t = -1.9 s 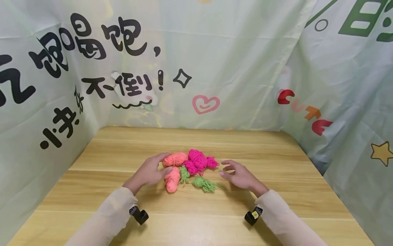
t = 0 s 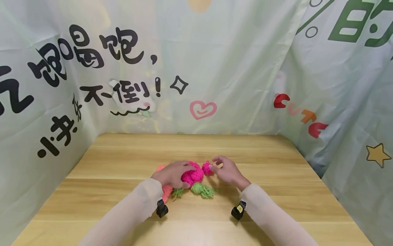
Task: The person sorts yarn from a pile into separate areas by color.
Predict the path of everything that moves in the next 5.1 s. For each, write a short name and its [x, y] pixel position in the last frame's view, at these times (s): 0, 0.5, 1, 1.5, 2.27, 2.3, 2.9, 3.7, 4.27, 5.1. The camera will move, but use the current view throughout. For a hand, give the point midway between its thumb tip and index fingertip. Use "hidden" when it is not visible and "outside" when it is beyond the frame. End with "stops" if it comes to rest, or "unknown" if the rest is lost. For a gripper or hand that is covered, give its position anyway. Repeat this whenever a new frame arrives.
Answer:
small green yarn bundle: [177, 193] [177, 193] [177, 193] [177, 193] [177, 193] [177, 193] [172, 194] [173, 195] [169, 195] [170, 195]
coral yarn skein: [166, 193] [157, 194] stops
left hand: [197, 178] [193, 176] [185, 168] [180, 177] [184, 182] [184, 181] [182, 182] [182, 191] stops
right hand: [214, 165] [209, 172] [215, 168] [212, 172] [206, 181] [206, 181] [203, 185] [203, 192] [205, 195] [203, 190]

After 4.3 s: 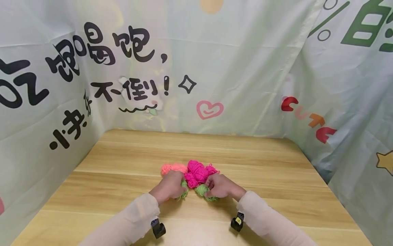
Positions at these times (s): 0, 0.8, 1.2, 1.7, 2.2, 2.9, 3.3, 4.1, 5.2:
green yarn bundle with loose loops: [204, 191] [207, 190] [209, 187] [211, 182] [214, 178] [221, 175] [227, 171] [237, 167] [249, 164]
small green yarn bundle: [184, 189] [184, 189] [185, 187] [185, 186] [187, 187] [187, 188] [187, 188] [187, 188] [196, 183]
left hand: [187, 191] [188, 190] [188, 191] [190, 189] [193, 190] [191, 185] [192, 188] [191, 191] [203, 181]
right hand: [209, 194] [207, 190] [209, 186] [210, 180] [214, 175] [221, 170] [226, 166] [237, 161] [249, 159]

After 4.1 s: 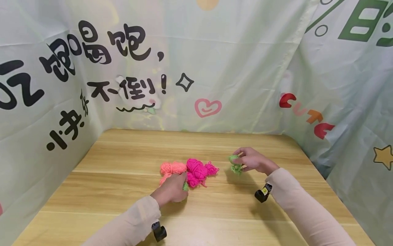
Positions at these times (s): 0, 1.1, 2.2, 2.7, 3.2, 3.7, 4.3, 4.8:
green yarn bundle with loose loops: [236, 165] [247, 161] [254, 162] [256, 163] stops
small green yarn bundle: [185, 187] [195, 181] [209, 174] [217, 169] [224, 166] [229, 163] [234, 164] [237, 163]
left hand: [190, 189] [202, 180] [216, 172] [223, 167] [230, 163] [234, 160] [239, 159] [241, 160]
right hand: [236, 159] [248, 156] [255, 157] [258, 158] stops

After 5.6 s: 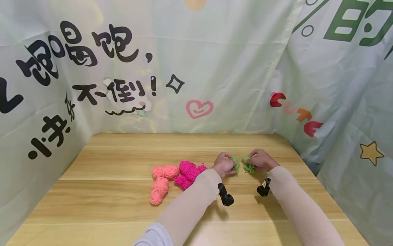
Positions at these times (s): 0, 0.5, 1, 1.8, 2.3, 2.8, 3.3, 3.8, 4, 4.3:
left hand: [238, 161] [240, 156] [241, 155] [242, 155] [239, 154] [229, 147] [214, 145] [198, 147] [193, 148] [186, 149]
right hand: [251, 159] [253, 159] [253, 158] [253, 154] [256, 150] [255, 143] [244, 140] [231, 140] [228, 142] [222, 146]

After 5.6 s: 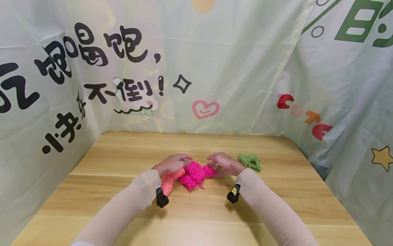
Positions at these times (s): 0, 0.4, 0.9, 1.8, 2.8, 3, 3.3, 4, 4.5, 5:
small magenta yarn bundle: [209, 172] [209, 174] [209, 179] [208, 184] [209, 184] [208, 184] [208, 184] [210, 185] [209, 181] [208, 177]
large magenta yarn ball: [195, 172] [196, 176] [195, 182] [193, 186] [192, 187] [191, 188] [193, 189] [195, 190] [193, 190] [190, 191]
small magenta yarn bundle: [189, 182] [188, 186] [187, 191] [185, 196] stops
left hand: [195, 162] [195, 167] [193, 174] [193, 169] [194, 167] [193, 170] [193, 172] [193, 173] [192, 173] [195, 179]
right hand: [212, 159] [211, 162] [209, 168] [206, 176] [206, 181] [207, 182] [208, 183] [208, 185] [210, 180] [210, 175]

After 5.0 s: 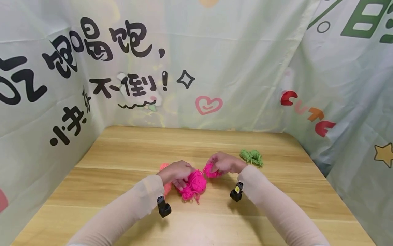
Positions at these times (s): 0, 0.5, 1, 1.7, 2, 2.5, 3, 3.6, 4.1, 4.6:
small magenta yarn bundle: [211, 171] [212, 166] [213, 163] [215, 159] [218, 158] [220, 157] stops
large magenta yarn ball: [196, 182] [195, 184] [193, 186] [196, 182] [197, 183] [195, 185] [193, 186] [194, 184] [197, 177] [199, 171]
small magenta yarn bundle: [187, 194] [186, 195] [183, 196] [183, 196] [184, 195] [183, 195] [180, 195] stops
left hand: [198, 174] [197, 175] [193, 179] [196, 178] [201, 177] [200, 180] [199, 179] [197, 181] [202, 173] [203, 167]
right hand: [213, 170] [212, 167] [213, 164] [216, 158] [218, 157] [221, 156] stops

